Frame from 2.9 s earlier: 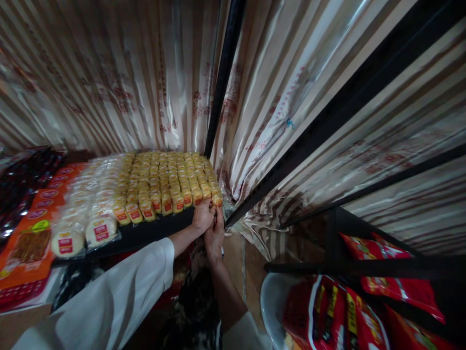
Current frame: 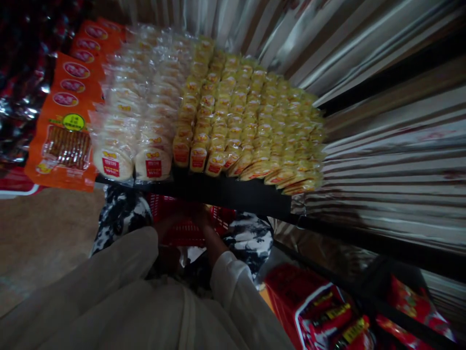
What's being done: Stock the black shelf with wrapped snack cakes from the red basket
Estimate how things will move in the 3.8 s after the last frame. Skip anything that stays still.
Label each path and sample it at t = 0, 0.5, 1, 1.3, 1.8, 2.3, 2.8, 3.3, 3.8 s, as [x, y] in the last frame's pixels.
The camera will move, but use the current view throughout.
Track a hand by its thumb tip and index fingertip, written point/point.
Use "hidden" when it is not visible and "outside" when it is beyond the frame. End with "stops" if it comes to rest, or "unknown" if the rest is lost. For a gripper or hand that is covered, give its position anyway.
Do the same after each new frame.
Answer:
yellow wrapped snack cake: hidden hidden hidden [196, 224] [232, 238] [261, 206] [267, 189] [271, 182] [268, 177]

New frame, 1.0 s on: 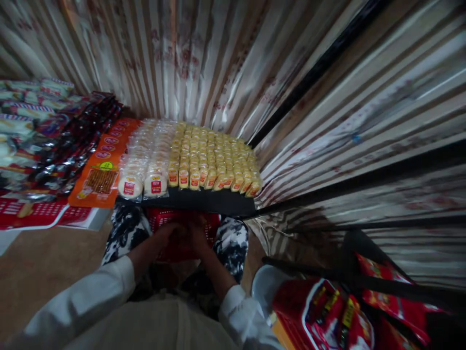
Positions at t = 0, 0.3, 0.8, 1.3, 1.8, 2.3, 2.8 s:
yellow wrapped snack cake: hidden [189, 227] [214, 224] [229, 200] [232, 191] [233, 186] [230, 183]
left hand: [185, 227]/[182, 228] [188, 228]/[186, 230] [217, 224]/[211, 218] [229, 199]/[229, 193] [232, 192]/[232, 184] [228, 194]/[231, 179] [229, 196]/[232, 185]
right hand: [189, 232]/[184, 223] [194, 234]/[191, 229] [219, 227]/[213, 217] [230, 208]/[233, 197] [233, 199]/[237, 191] [232, 194]/[236, 191] [232, 193]/[232, 190]

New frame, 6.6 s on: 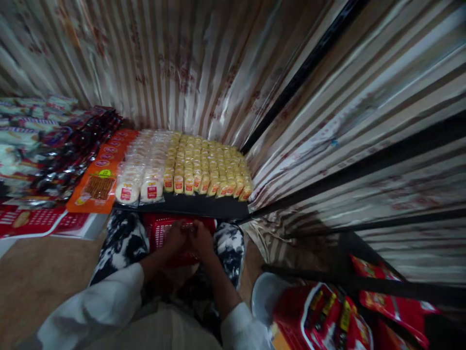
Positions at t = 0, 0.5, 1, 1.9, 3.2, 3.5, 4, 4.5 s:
yellow wrapped snack cake: [188, 227] [202, 228] [212, 213] [209, 214] [235, 195] [235, 193] [233, 192] [232, 191]
left hand: [187, 232]/[189, 227] [200, 232]/[201, 230] [214, 220]/[211, 216] [213, 215]/[210, 210] [237, 199]/[236, 194] [237, 197]/[234, 190] [234, 204]/[237, 192] [230, 204]/[234, 197]
right hand: [193, 232]/[194, 225] [205, 226]/[208, 217] [214, 219]/[216, 213] [219, 220]/[221, 213] [239, 214]/[240, 202] [237, 209]/[238, 197] stops

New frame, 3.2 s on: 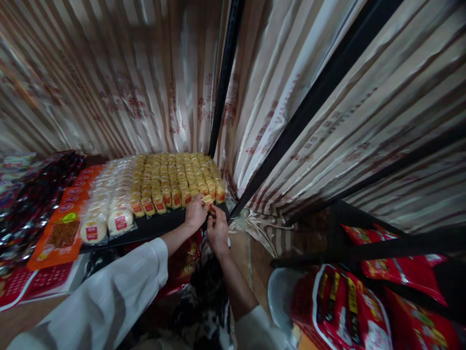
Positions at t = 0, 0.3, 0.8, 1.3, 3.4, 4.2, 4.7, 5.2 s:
left hand: [207, 204]/[206, 198] [208, 202]/[205, 195] [205, 209]/[207, 196] [204, 210]/[208, 202] [180, 236]/[183, 240] unknown

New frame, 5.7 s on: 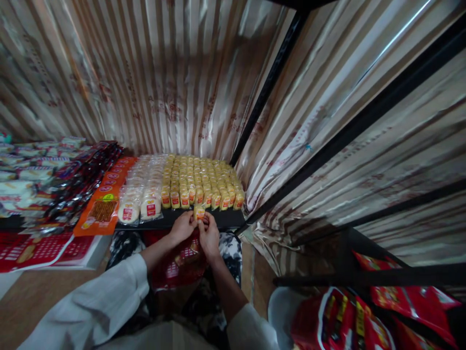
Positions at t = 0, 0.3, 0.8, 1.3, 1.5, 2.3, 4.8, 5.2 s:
yellow wrapped snack cake: [199, 214] [203, 205] [201, 202] [201, 201] [201, 199] [201, 198] [199, 202] [199, 202]
left hand: [196, 221]/[196, 218] [198, 213]/[197, 207] [195, 212]/[196, 203] [196, 212]/[199, 203] stops
right hand: [201, 221]/[203, 213] [204, 211]/[206, 208] [205, 209]/[203, 205] stops

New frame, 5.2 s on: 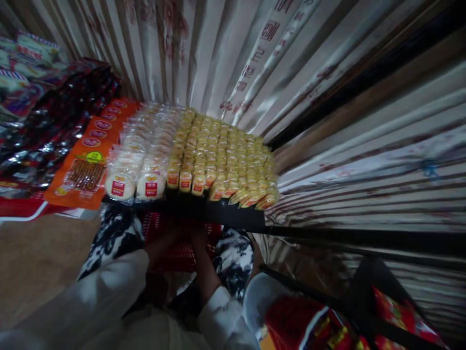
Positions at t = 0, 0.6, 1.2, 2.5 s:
yellow wrapped snack cake: hidden hidden [201, 234] [238, 233]

